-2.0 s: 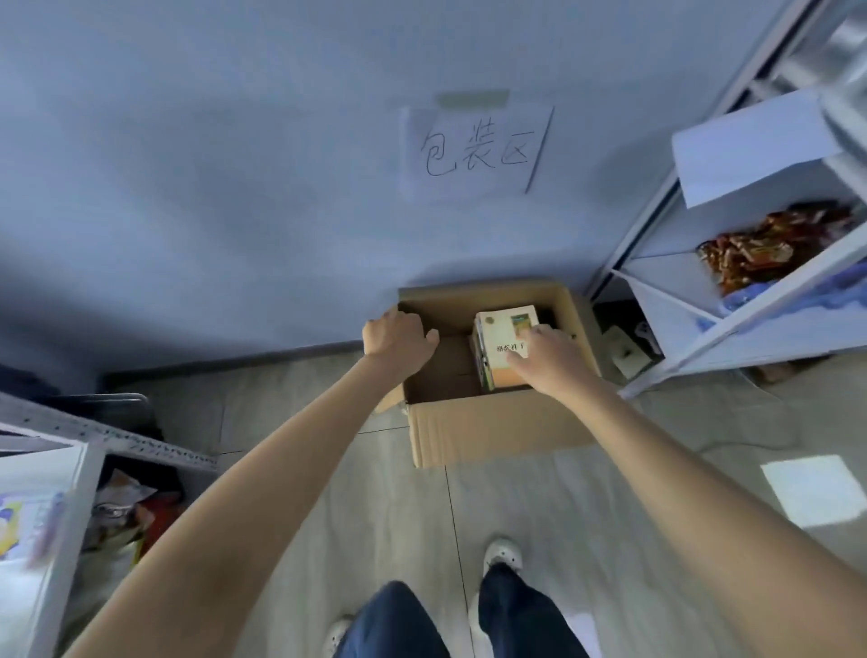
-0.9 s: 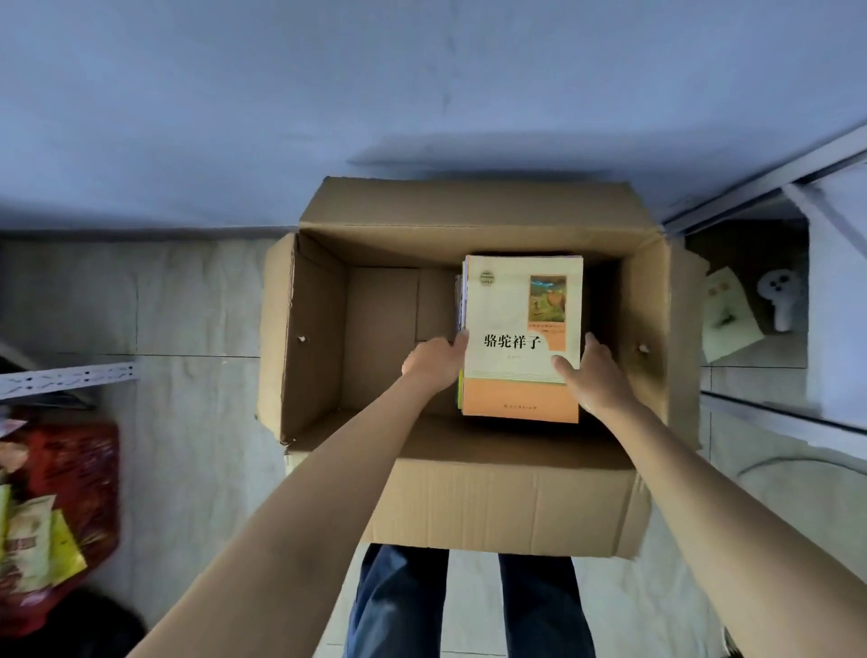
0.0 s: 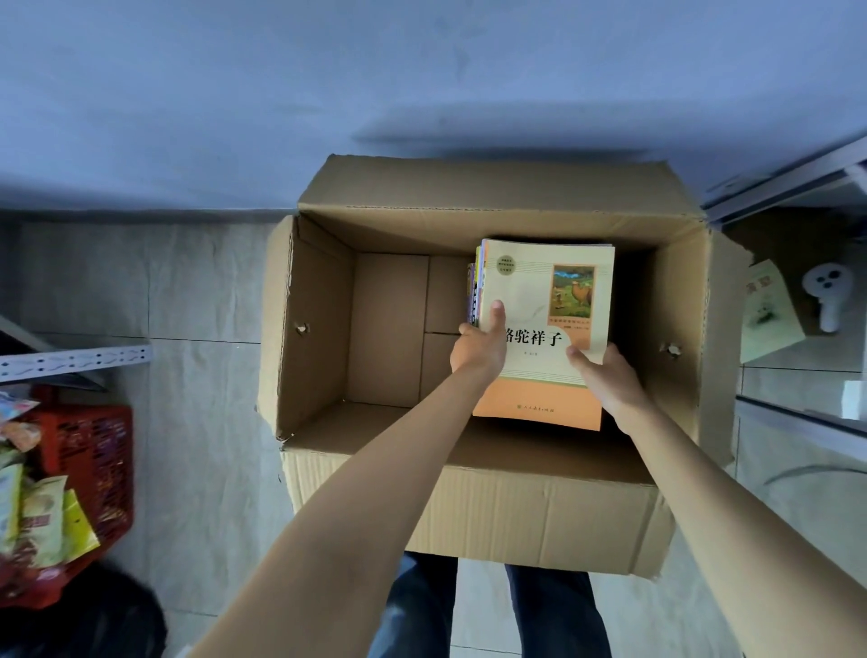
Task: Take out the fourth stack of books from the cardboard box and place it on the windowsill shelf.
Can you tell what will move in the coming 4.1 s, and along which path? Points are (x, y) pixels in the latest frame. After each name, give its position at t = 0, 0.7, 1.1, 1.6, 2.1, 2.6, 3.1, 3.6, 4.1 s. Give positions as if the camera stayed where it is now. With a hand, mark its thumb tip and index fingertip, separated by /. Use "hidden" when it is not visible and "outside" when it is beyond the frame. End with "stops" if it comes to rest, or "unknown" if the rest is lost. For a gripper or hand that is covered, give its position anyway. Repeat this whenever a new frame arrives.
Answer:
book stack with cream and orange cover: (542, 334) (538, 333) (393, 361) hidden hidden hidden hidden hidden hidden
left hand: (497, 303)/(463, 327) (514, 315)/(480, 336) (318, 355)/(331, 368) unknown
right hand: (569, 346)/(580, 346) (577, 350)/(588, 344) (445, 438)/(474, 343) unknown

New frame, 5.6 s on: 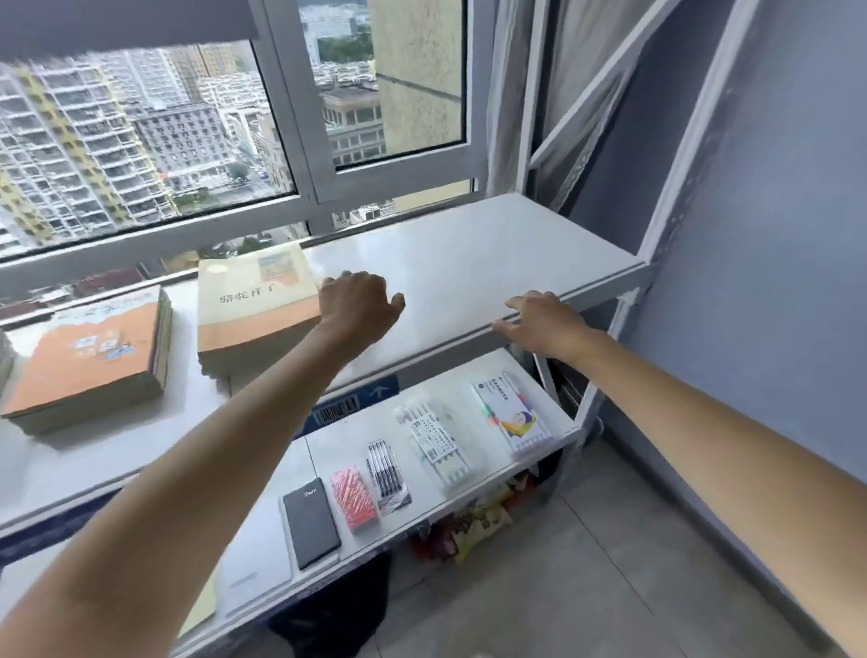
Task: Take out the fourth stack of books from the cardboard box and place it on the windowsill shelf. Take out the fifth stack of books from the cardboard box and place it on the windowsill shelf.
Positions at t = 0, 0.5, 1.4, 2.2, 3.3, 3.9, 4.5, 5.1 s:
book stack with green cover: outside outside outside outside outside outside outside (614, 400)
left hand: (396, 290)/(374, 293) (711, 498)/(667, 489) outside outside outside outside outside (585, 377)/(572, 377)
right hand: (494, 322)/(510, 305) (813, 545)/(836, 521) outside outside outside outside outside (639, 417)/(612, 371)

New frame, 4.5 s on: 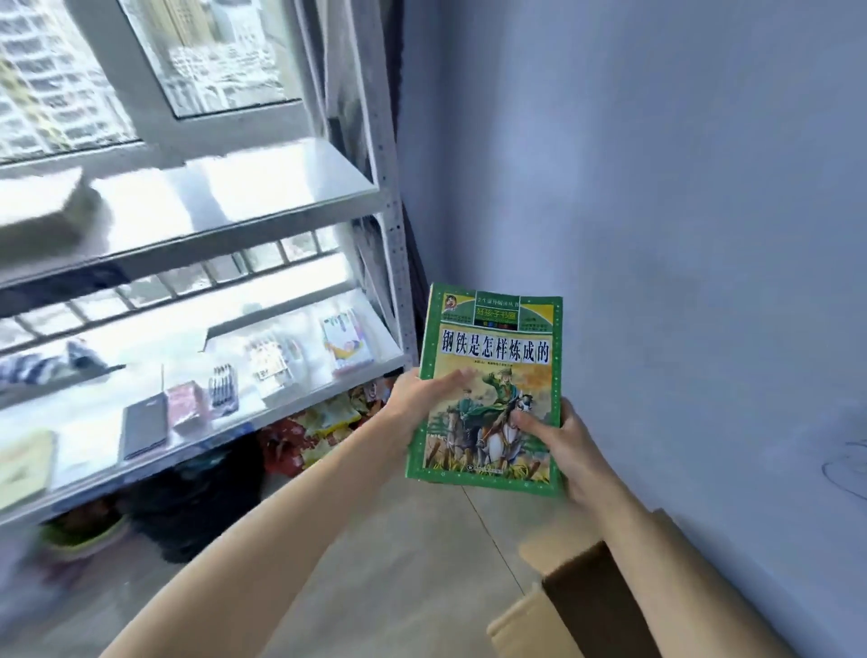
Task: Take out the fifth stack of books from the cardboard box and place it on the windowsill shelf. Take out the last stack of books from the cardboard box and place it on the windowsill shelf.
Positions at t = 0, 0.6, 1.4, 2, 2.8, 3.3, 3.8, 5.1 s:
book stack with green cover: (488, 389) (177, 245) (134, 146) (141, 154) (144, 169) (145, 178) (137, 178) (137, 178)
left hand: (481, 373)/(474, 384) (126, 219)/(168, 235) (91, 133)/(103, 132) (65, 96)/(83, 114) (112, 135)/(122, 159) (102, 116)/(110, 142) (204, 159)/(207, 153) (622, 620)/(594, 605)
right hand: (511, 414)/(526, 398) (198, 258)/(235, 243) (168, 173)/(195, 113) (169, 192)/(179, 155) (150, 175)/(155, 174) (149, 174)/(173, 188) (242, 192)/(261, 189) outside

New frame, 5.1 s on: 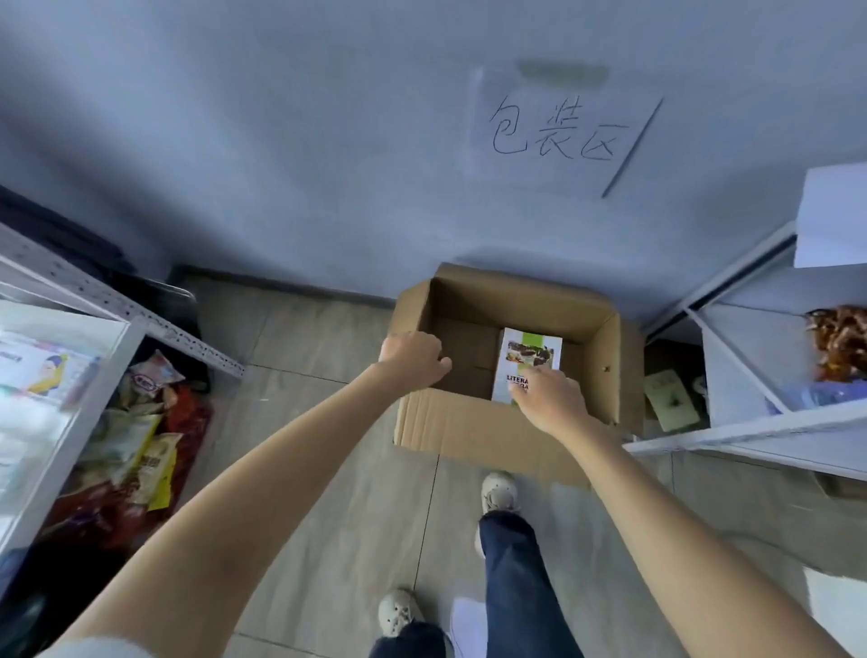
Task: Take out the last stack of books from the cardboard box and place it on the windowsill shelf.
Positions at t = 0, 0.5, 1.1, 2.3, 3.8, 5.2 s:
book stack with white and lime cover: (526, 361) (526, 361) (528, 373) (261, 247) outside outside
left hand: (445, 352)/(427, 361) (505, 360)/(494, 369) (511, 363)/(496, 372) (213, 254)/(212, 273) outside outside
right hand: (514, 381)/(521, 375) (562, 375)/(565, 374) (539, 386)/(540, 390) (290, 248)/(299, 241) outside outside

